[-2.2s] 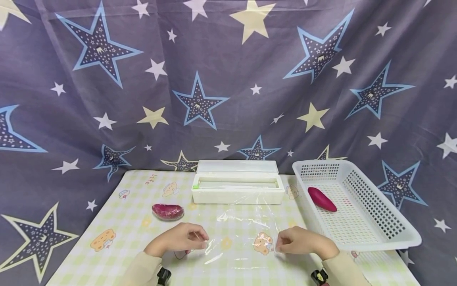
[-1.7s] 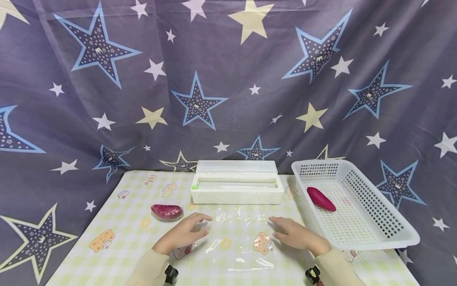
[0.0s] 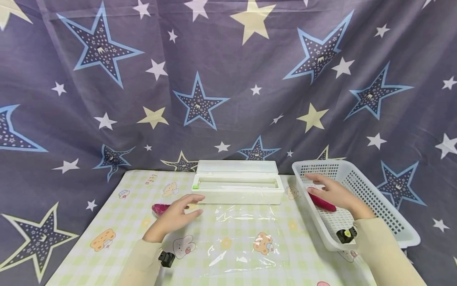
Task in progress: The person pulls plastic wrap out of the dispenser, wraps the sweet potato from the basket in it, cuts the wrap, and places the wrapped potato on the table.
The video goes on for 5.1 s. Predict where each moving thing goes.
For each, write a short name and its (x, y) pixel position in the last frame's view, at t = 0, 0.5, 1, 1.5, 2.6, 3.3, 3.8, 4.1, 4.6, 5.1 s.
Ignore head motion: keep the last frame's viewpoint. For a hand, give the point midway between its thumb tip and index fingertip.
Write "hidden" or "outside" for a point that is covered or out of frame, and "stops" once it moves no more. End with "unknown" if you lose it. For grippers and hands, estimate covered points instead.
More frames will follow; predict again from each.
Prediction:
purple sweet potato: (323, 203) (323, 203) (322, 201) (320, 202) (317, 188) (300, 185) (281, 194) (273, 203) (255, 219) (247, 224)
left hand: (199, 203) (194, 204) (185, 204) (177, 204) (193, 202) (205, 206) (215, 208) (222, 209) (235, 213) (235, 219)
right hand: (300, 182) (308, 186) (316, 193) (313, 199) (310, 187) (294, 184) (275, 194) (266, 202) (249, 217) (243, 221)

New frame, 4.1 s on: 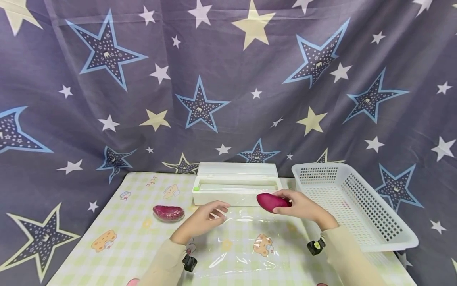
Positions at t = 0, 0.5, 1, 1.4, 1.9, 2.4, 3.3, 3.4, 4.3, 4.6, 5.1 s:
purple sweet potato: (273, 203) (255, 218) (247, 224) (243, 227) (243, 238) (242, 250) stops
clear plastic wrap sheet: (243, 241) (243, 241) (243, 241) (243, 241) (243, 241) (243, 241) (243, 241) (243, 241) (243, 241) (243, 241) (245, 231)
left hand: (223, 210) (235, 214) (235, 220) (230, 223) (228, 235) (226, 247) (226, 247) (225, 247) (211, 262) (210, 268) (210, 262)
right hand: (266, 203) (249, 217) (243, 222) (247, 227) (247, 238) (246, 248) (247, 249) (248, 249) (266, 262) stops

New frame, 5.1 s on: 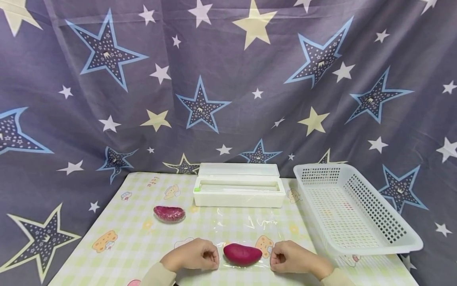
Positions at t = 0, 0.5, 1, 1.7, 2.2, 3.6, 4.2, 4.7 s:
purple sweet potato: (242, 254) (242, 254) (242, 252) (242, 242) (241, 235) (243, 235) (243, 237) (243, 233)
clear plastic wrap sheet: (245, 236) (245, 234) (246, 233) (244, 227) (242, 224) (244, 222) stops
left hand: (211, 263) (212, 257) (219, 247) (219, 234) (219, 229) (234, 234) (234, 236) (234, 232)
right hand: (267, 265) (265, 258) (259, 250) (258, 239) (261, 235) (262, 226) (242, 239) (243, 234)

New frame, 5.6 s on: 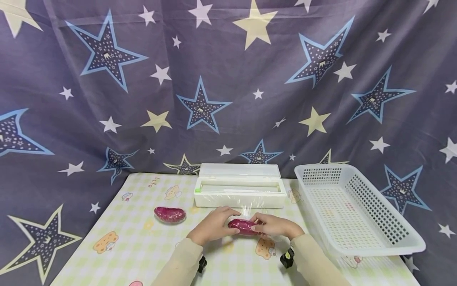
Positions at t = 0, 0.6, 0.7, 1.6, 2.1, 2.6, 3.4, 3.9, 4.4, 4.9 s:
purple sweet potato: (244, 227) (245, 225) (245, 224) (244, 217) (244, 213) stops
left hand: (234, 221) (235, 224) (235, 223) (234, 214) (234, 210) (233, 207) (232, 207) (229, 206) (224, 206) (217, 204)
right hand: (245, 225) (246, 222) (245, 222) (242, 217) (242, 213) (244, 211) (246, 208) (255, 201) (268, 192) (271, 193)

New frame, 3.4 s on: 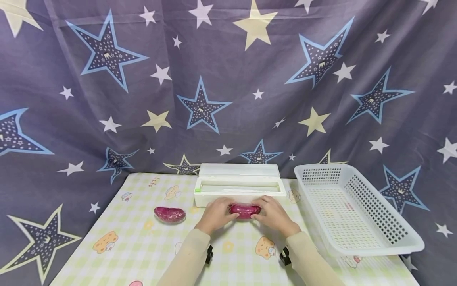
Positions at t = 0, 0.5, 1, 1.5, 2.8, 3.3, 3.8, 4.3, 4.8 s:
green slide cutter tab: (198, 190) (198, 190) (198, 190) (198, 190) (201, 191) (203, 191) (209, 192) (214, 192) (216, 191)
left hand: (232, 207) (229, 206) (224, 206) (217, 204) (200, 191) (201, 191) (204, 192) (205, 191) (214, 190)
right hand: (246, 208) (255, 201) (268, 192) (271, 193) stops

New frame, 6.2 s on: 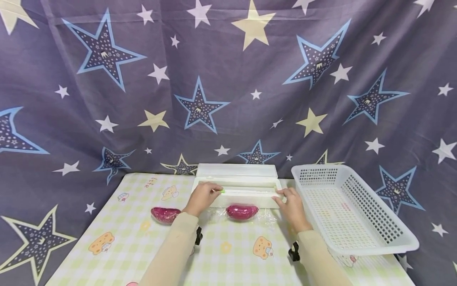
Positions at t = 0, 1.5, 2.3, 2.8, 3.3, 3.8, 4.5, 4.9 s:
green slide cutter tab: (222, 191) (237, 192) (248, 192) (251, 191) (256, 192) (264, 192) (268, 192) (270, 192)
left hand: (217, 190) (231, 191) (242, 191) (245, 191) (250, 191) (258, 192) (262, 191) (263, 191)

